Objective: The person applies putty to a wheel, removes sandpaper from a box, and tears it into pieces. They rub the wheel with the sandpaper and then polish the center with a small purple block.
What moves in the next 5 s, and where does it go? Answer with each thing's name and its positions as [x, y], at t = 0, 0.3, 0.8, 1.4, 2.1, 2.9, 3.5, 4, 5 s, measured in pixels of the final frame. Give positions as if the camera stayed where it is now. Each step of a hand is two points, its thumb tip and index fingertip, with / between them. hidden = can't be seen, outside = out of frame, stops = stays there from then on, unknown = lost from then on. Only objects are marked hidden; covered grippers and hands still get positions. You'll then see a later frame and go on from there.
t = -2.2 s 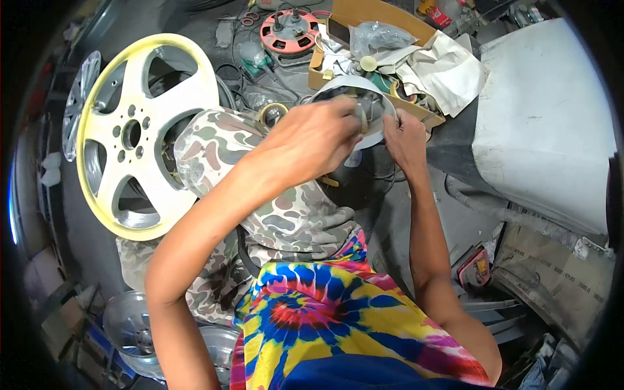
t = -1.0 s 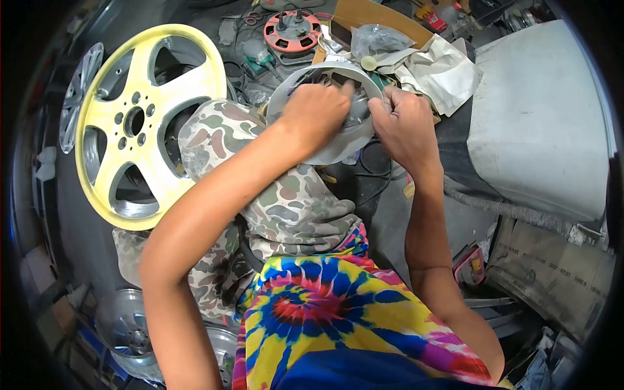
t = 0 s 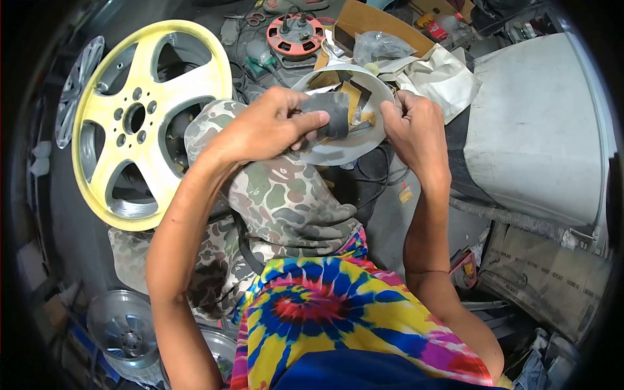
gray sandpaper piece with tan backing: hidden hidden hidden hidden [256, 85] [121, 156] [67, 185] [64, 182] [99, 199]
dark gray sandpaper scrap: [327, 114] [318, 121] [300, 119] hidden hidden hidden hidden hidden hidden
left hand: [331, 123]/[317, 136] [320, 128]/[310, 118] [356, 118]/[357, 117] [353, 110]/[354, 99] [228, 81]/[233, 73] [90, 174]/[99, 162] [64, 203]/[68, 193] [59, 207]/[60, 199] [90, 207]/[92, 193]
right hand: [389, 103]/[399, 113] [388, 104]/[398, 116] [388, 105]/[400, 119] [386, 101]/[397, 114] [361, 111]/[360, 126] [143, 129]/[144, 121] [163, 101]/[182, 97] [70, 166]/[77, 158] [104, 179]/[95, 179]

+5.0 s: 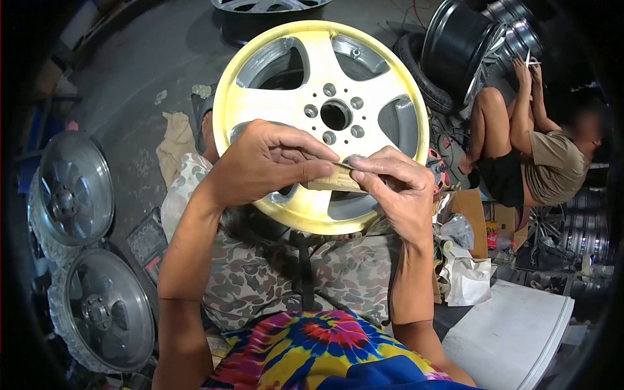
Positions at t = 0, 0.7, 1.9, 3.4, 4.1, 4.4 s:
gray sandpaper piece with tan backing: [333, 176] [336, 185] [332, 193] [331, 176] [330, 176] [324, 160]
left hand: [325, 171]/[335, 161] [334, 176]/[337, 167] [329, 174]/[324, 174] [329, 169]/[328, 172] stops
right hand: [358, 175]/[353, 160] [349, 178]/[349, 165] [349, 173]/[344, 161] [349, 172]/[346, 159] [345, 179]/[344, 162] [347, 172]/[344, 158]

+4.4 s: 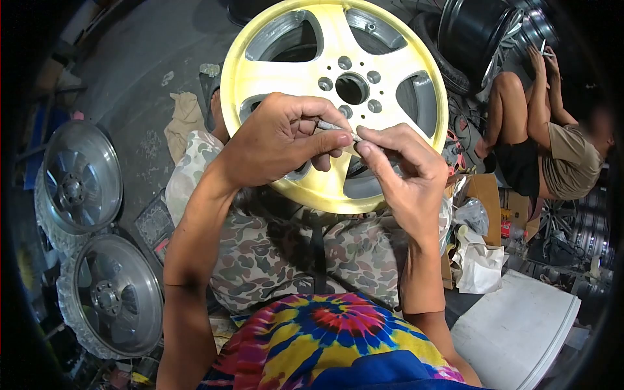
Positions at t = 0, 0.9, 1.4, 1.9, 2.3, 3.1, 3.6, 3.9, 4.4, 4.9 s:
gray sandpaper piece with tan backing: [341, 133] [348, 123] [386, 92] [380, 90] [382, 91] [376, 90] [376, 89] [384, 96] [357, 117] [357, 113]
left hand: [344, 144]/[346, 142] [339, 128]/[348, 125] [284, 81]/[279, 85] [283, 80]/[275, 81] [262, 34]/[247, 21] [248, 36]/[240, 35] [246, 35]/[240, 34] [245, 34]/[238, 35] [245, 37]/[238, 37] [250, 36]/[244, 32]
right hand: [367, 146]/[364, 131] [371, 134]/[366, 116] [397, 95]/[397, 90] [386, 91]/[384, 88] [386, 94]/[388, 91] [380, 91]/[386, 88] [373, 92]/[385, 94] [394, 94]/[397, 101] [368, 117]/[374, 119] [355, 116]/[366, 118]

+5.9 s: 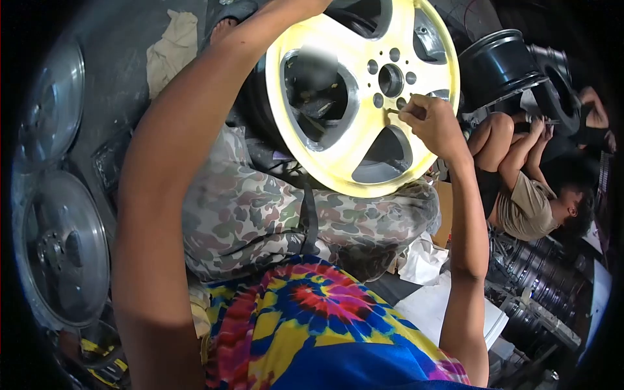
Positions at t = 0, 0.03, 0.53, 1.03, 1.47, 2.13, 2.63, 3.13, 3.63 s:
gray sandpaper piece with tan backing: [396, 110] [395, 111] [392, 109] [388, 103] [402, 123] [418, 97] [413, 93] [410, 90] [405, 97]
right hand: [401, 115]/[407, 115] [403, 115]/[408, 116] [395, 114]/[400, 112] [396, 112]/[397, 109] [422, 120]/[422, 122] [429, 101]/[430, 104] [417, 88]/[425, 100] [409, 91]/[417, 90] [409, 96]/[412, 104]

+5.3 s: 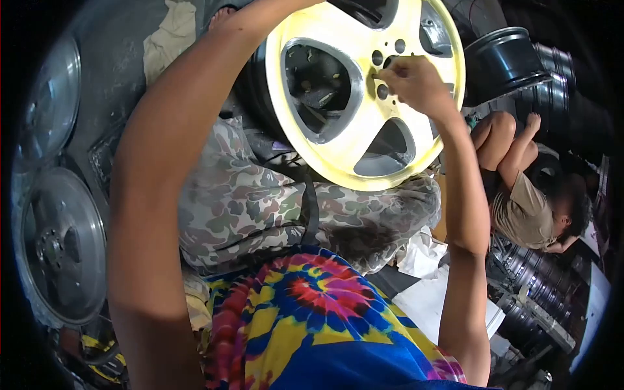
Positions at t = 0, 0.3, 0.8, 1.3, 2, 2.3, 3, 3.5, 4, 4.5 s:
gray sandpaper piece with tan backing: hidden [372, 67] [408, 63] [399, 47] [391, 43] [392, 43] [431, 66] [426, 56] [415, 53] [418, 51]

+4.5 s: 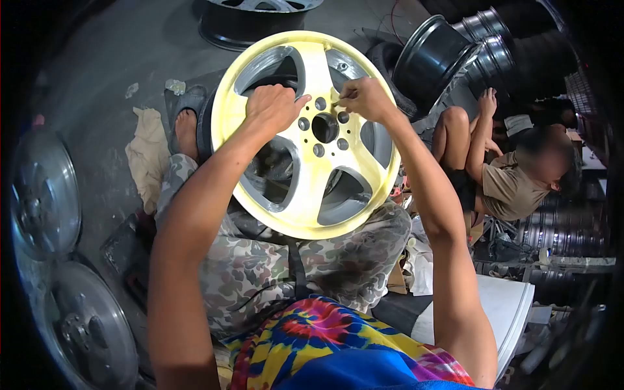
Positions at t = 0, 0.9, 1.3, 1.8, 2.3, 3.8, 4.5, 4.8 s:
gray sandpaper piece with tan backing: [338, 101] [342, 103] [332, 102] [333, 103] [344, 148] hidden hidden [332, 111]
left hand: [310, 97]/[281, 109] [310, 97]/[282, 109] [309, 97]/[281, 110] [310, 98]/[282, 109] [314, 110]/[310, 94] [316, 108]/[316, 104] [311, 107]/[306, 101] [332, 100]/[322, 98]
right hand: [340, 105]/[342, 102] [351, 100]/[354, 104] [336, 106]/[339, 104] [340, 101]/[342, 102] [359, 150]/[358, 152] [355, 169]/[357, 167] stops

